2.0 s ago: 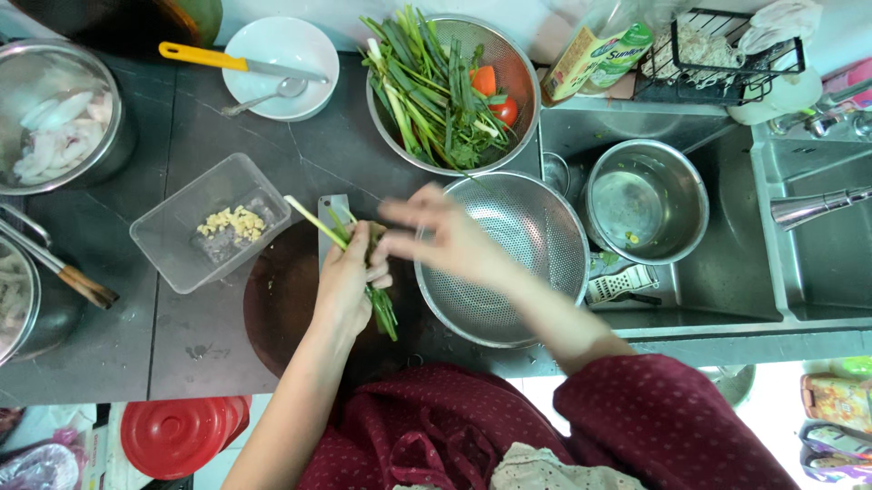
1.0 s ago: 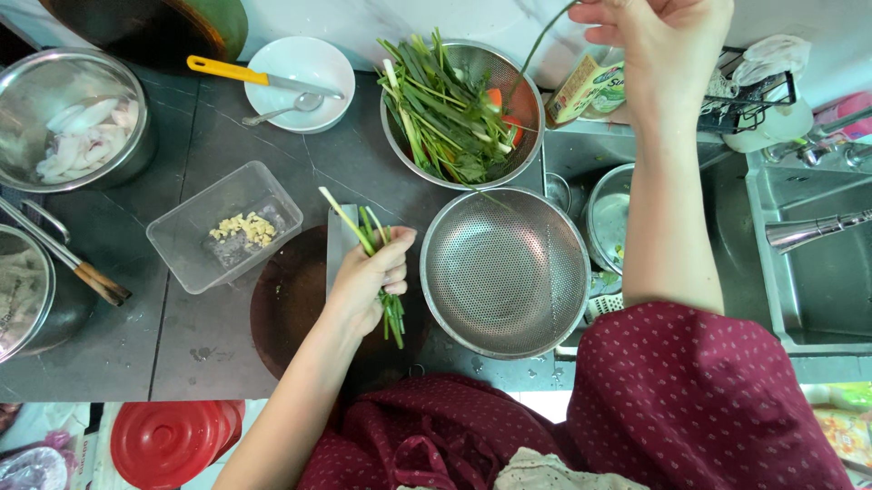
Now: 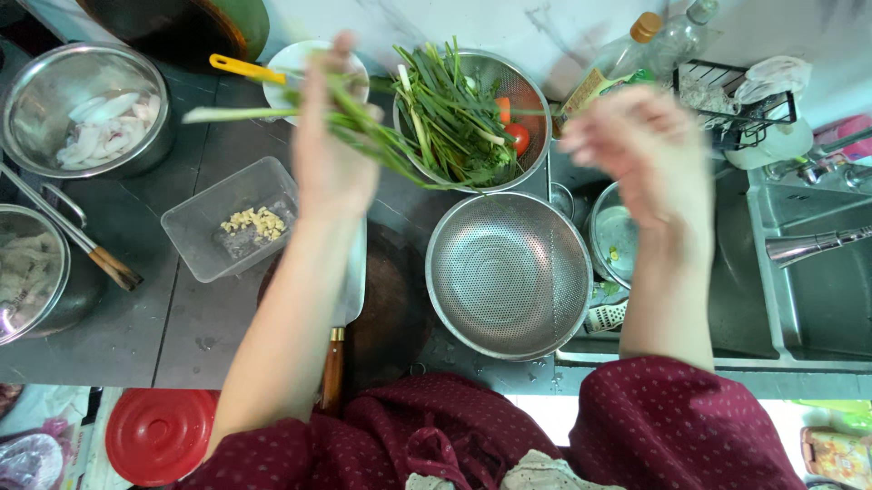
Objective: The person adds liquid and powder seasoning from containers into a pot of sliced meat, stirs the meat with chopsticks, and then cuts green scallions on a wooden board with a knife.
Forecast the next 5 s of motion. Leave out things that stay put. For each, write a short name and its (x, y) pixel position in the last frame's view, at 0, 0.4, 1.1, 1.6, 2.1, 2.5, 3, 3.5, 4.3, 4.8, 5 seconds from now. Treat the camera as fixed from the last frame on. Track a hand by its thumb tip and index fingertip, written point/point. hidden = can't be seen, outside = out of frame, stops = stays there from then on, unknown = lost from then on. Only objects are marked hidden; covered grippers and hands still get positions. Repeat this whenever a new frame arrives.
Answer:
bunch of green scallions: (334, 120) (245, 209) (270, 253) (293, 253) (331, 221) (400, 241) (370, 235) (347, 234) (338, 241) stops
pile of leafy greens and herbs: (452, 116) (452, 116) (428, 87) (445, 108) (445, 108) (445, 108) (445, 108) (440, 108) (465, 104) (447, 96) (456, 92)
left hand: (318, 70)/(345, 70) (175, 162)/(203, 154) (211, 203)/(235, 206) (265, 201)/(265, 205) (320, 163)/(342, 150) (403, 176)/(435, 192) (374, 191)/(388, 173) (346, 188)/(360, 169) (334, 193)/(346, 175) stops
right hand: (608, 108)/(604, 113) (483, 121)/(491, 101) (423, 138)/(446, 76) (466, 67)/(470, 62) outside (458, 84)/(467, 69) (490, 193)/(474, 187) (458, 126)/(466, 114) (495, 105)/(502, 96) (455, 121)/(460, 93) (480, 108)/(482, 72)

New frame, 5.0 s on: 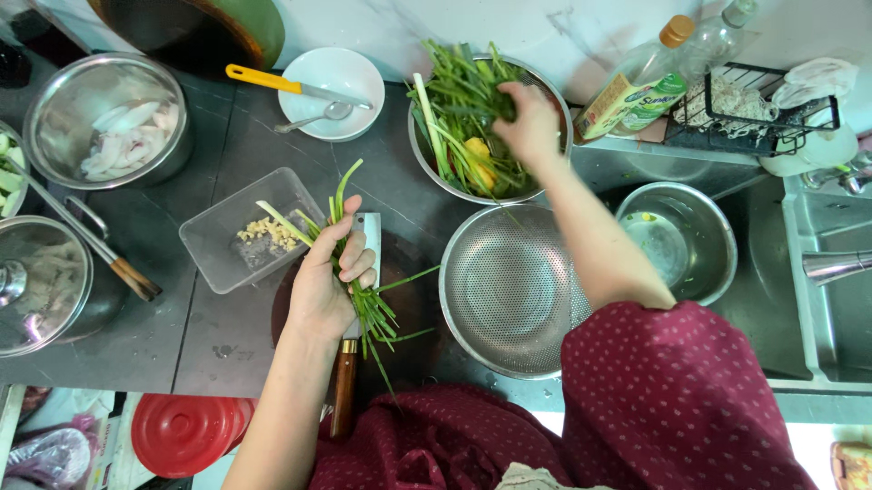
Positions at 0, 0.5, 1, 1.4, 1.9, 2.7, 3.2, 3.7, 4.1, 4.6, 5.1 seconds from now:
bunch of green scallions: (349, 268) (346, 270) (346, 264) (338, 273) (337, 281) (326, 292) (343, 284) (347, 271) (334, 282) (349, 279) (295, 294)
left hand: (344, 221)/(359, 202) (344, 222)/(358, 203) (330, 213)/(348, 195) (316, 214)/(331, 192) (310, 215)/(328, 192) (298, 225)/(315, 203) (329, 221)/(345, 206) (328, 219)/(345, 237) (318, 220)/(338, 237) (355, 234)/(368, 223) (280, 242)/(305, 237)
right hand: (498, 123)/(501, 87) (493, 128)/(499, 91) (477, 128)/(476, 120) (498, 120)/(500, 97) (514, 112)/(514, 92) (467, 156)/(473, 145) (478, 158)/(489, 132) (480, 166)/(487, 153) (484, 169)/(490, 160) (412, 293)/(413, 276) (468, 170)/(476, 161)

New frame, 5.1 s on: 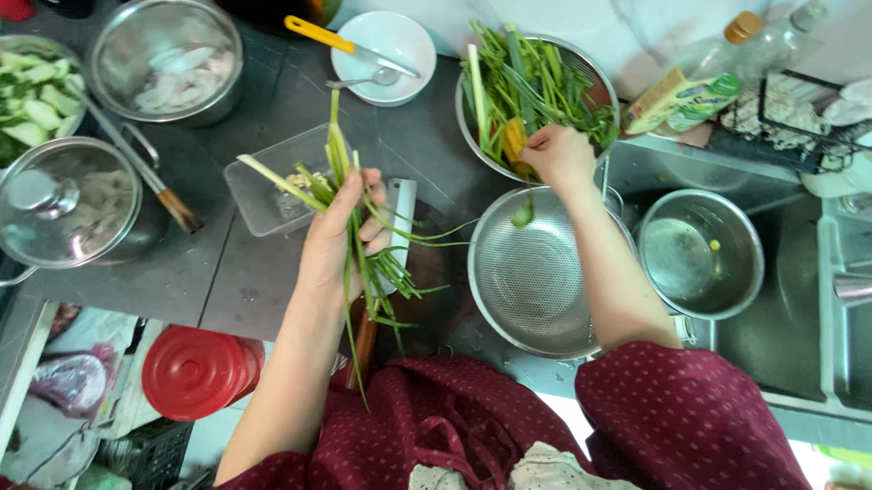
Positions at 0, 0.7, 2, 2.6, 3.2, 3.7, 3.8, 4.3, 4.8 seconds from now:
bunch of green scallions: (354, 231) (348, 252) (308, 274) (297, 254) (351, 256) (364, 227) (369, 222) (372, 249) (364, 240)
left hand: (351, 176)/(373, 177) (363, 211)/(385, 217) (336, 244)/(355, 239) (298, 205)/(328, 198) (383, 227)/(393, 216) (347, 170)/(372, 174) (366, 165)/(393, 168) (402, 184)/(400, 184) (407, 195)/(369, 150)
right hand: (524, 152)/(533, 145) (419, 197)/(405, 190) (372, 78)/(351, 82) (478, 121)/(447, 118) (289, 191)/(277, 157) (368, 154)/(367, 130) (363, 134)/(362, 104) (369, 150)/(342, 140) (373, 168)/(371, 159)

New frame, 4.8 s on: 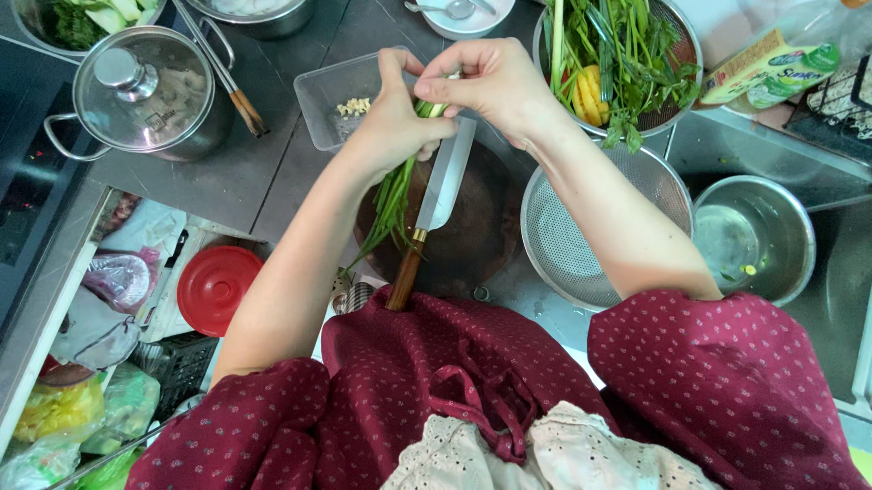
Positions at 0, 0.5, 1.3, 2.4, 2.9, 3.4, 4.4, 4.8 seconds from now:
bunch of green scallions: (403, 166) (404, 181) (349, 118) (364, 189) (359, 199) (354, 204) (402, 225) (404, 223)
large knife with wooden handle: (429, 215) (429, 215) (459, 217) (493, 229) (493, 229) (493, 229) (478, 234) (479, 259)
clear plastic container with minced garlic: (354, 99) (354, 99) (354, 99) (378, 110) (392, 113) (384, 114) (371, 102) (371, 102)
left hand: (453, 126)/(421, 76) (435, 172)/(428, 172) (372, 133)/(359, 114) (369, 182)/(370, 137) (369, 186)/(372, 139) (368, 193)/(369, 144) (431, 222)/(422, 185) (432, 220)/(429, 200)
right hand: (426, 87)/(425, 80) (474, 86)/(449, 67) (440, 269)/(444, 245) (402, 106)/(407, 105) (388, 119)/(398, 115) (377, 115)/(368, 114) (508, 291)/(513, 269) (511, 304)/(515, 287)

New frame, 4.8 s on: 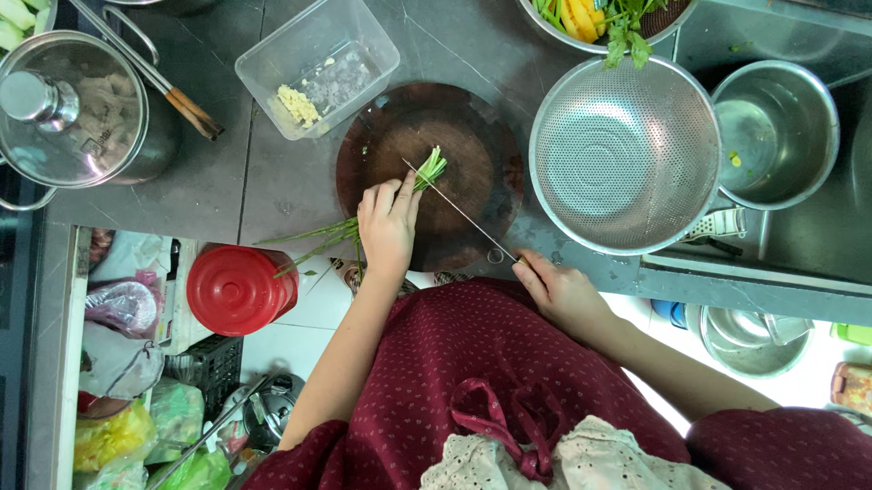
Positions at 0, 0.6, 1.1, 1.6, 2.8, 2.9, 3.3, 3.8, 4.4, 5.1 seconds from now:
large knife with wooden handle: (477, 226) (475, 219) (472, 213) (480, 221) (478, 225) (475, 233) (473, 236) (446, 219) (471, 220) (448, 217)
left hand: (418, 195)/(411, 173) (415, 197)/(412, 184) (417, 204)/(415, 183) (406, 207)/(410, 186) (416, 194)/(417, 181) (416, 193)/(415, 183) (417, 192)/(413, 190) (414, 193)/(412, 191) (408, 195)/(408, 184) (408, 194)/(403, 194)
right hand: (519, 273)/(520, 252) (519, 268)/(523, 256) (510, 255)/(522, 252) (524, 266)/(528, 265) (521, 271)/(526, 276) (521, 278)/(528, 277) (520, 284)/(532, 281) (490, 264)/(507, 259) (510, 264)/(517, 264) (490, 259)/(504, 255)

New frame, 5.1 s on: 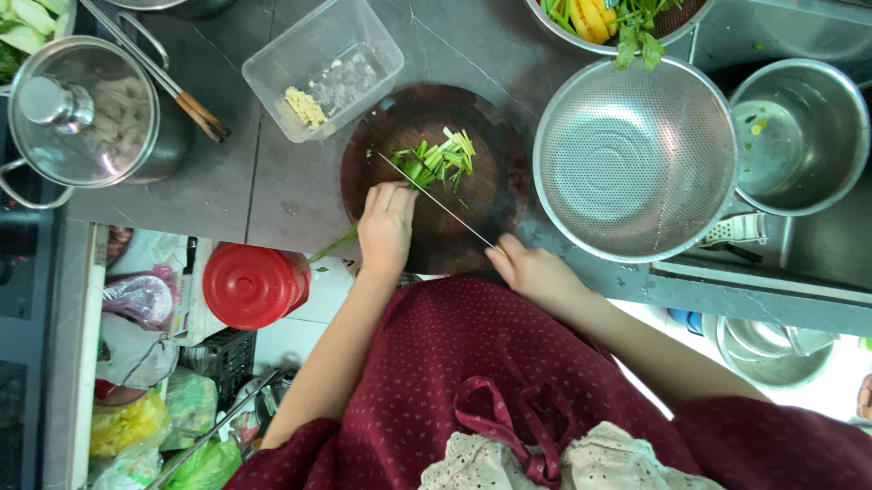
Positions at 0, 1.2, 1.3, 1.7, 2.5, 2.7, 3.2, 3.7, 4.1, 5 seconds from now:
large knife with wooden handle: (454, 215) (475, 235) (475, 234) (462, 218) (475, 220) (489, 209) (479, 222) (465, 218) (488, 206) (452, 212)
left hand: (413, 194)/(408, 194) (412, 196)/(408, 193) (413, 197)/(408, 194) (405, 194)/(402, 190) (385, 191)/(380, 184) (400, 193)/(396, 185) (427, 199)/(417, 183) (422, 195)/(419, 193) (405, 191)/(397, 186) (410, 202)/(408, 193)
right hand: (496, 258)/(510, 254) (522, 278)/(536, 273) (521, 278)/(537, 274) (507, 260)/(522, 256) (523, 263)/(536, 259) (529, 256)/(536, 253) (530, 271)/(540, 266) (510, 261)/(526, 254) (528, 254)/(538, 252) (500, 253)/(517, 249)

